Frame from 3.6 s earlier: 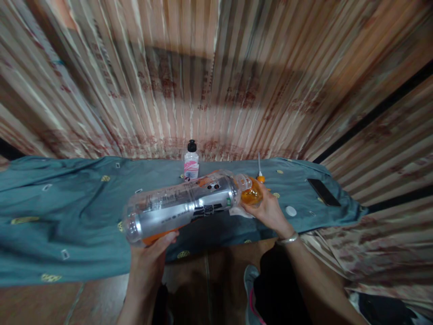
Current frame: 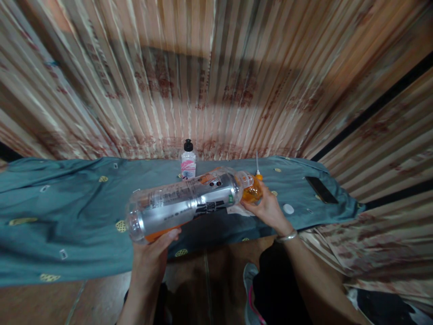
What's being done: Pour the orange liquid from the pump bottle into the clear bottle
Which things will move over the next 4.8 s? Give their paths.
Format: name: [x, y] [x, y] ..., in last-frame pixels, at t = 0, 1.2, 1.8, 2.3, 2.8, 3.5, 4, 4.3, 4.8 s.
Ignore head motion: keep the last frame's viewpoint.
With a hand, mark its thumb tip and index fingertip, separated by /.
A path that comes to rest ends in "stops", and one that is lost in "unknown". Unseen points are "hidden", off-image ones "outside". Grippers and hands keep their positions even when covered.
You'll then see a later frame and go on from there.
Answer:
large clear bottle with silver label: [186, 205] [198, 195] [203, 192] [202, 196] [201, 197] [201, 198] stops
left hand: [178, 226]/[167, 223] [188, 219]/[179, 212] [191, 213]/[183, 202] [186, 218]/[180, 212] unknown

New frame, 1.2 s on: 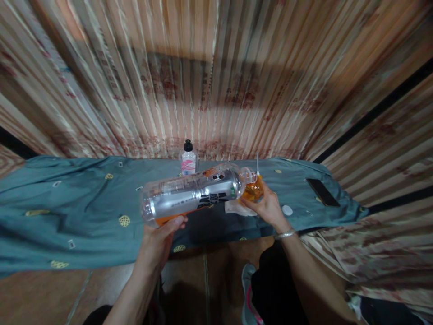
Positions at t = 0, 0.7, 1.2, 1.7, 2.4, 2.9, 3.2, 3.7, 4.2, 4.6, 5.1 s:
left hand: [184, 215]/[177, 209] [188, 209]/[182, 199] [182, 214]/[178, 208] unknown

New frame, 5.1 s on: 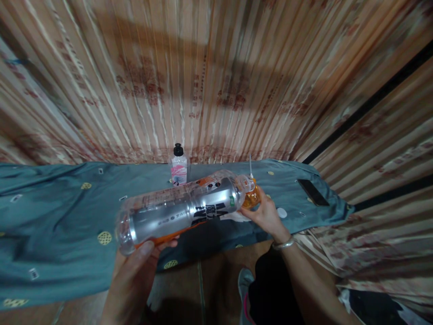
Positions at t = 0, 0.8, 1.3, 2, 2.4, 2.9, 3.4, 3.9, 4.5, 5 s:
left hand: [153, 236]/[153, 233] [153, 236]/[154, 230] [154, 236]/[153, 224] [153, 237]/[153, 237] [154, 236]/[153, 227] [153, 237]/[155, 234] [154, 236]/[150, 212] [157, 234]/[154, 215] [156, 237]/[155, 213] [158, 235]/[157, 219]

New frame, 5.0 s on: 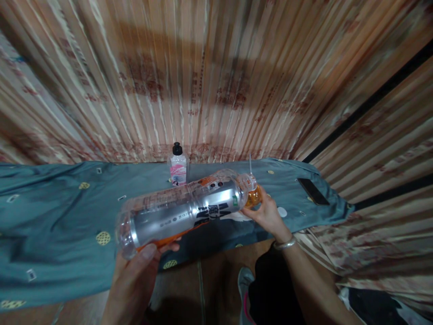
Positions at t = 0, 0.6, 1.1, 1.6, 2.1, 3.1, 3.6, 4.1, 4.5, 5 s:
left hand: [159, 236]/[157, 220] [157, 237]/[158, 227] [155, 236]/[158, 241] [153, 236]/[159, 245] [157, 236]/[153, 231] [155, 241]/[151, 225] [155, 241]/[151, 221] [155, 239]/[152, 228] stops

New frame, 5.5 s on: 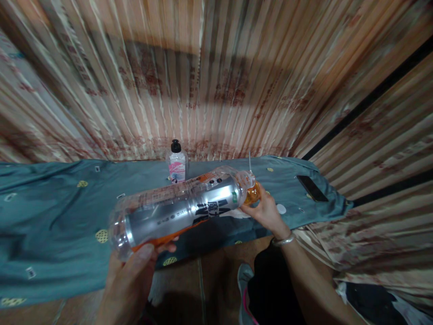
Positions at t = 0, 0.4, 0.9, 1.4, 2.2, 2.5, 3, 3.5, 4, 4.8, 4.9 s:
left hand: [153, 239]/[149, 230] [153, 239]/[148, 223] [151, 239]/[147, 213] [151, 239]/[150, 229] [153, 239]/[146, 206] [152, 239]/[144, 206] [154, 238]/[147, 210] [154, 239]/[148, 208] [154, 238]/[147, 211] [156, 236]/[149, 203] [156, 237]/[149, 204]

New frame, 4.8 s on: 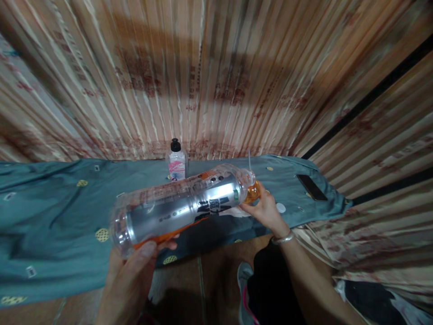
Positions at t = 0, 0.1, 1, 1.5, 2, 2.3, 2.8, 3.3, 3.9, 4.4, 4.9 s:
large clear bottle with silver label: [184, 206] [184, 206] [185, 204] [187, 204] [191, 203] [194, 199] stops
left hand: [156, 235]/[149, 202] [156, 235]/[149, 203] [156, 233]/[157, 223] [160, 232]/[161, 215] [169, 227]/[171, 227] [172, 222]/[172, 222] [170, 220]/[163, 224] [167, 220]/[162, 222] [160, 223]/[156, 216] [176, 227]/[153, 194] [182, 226]/[158, 196]

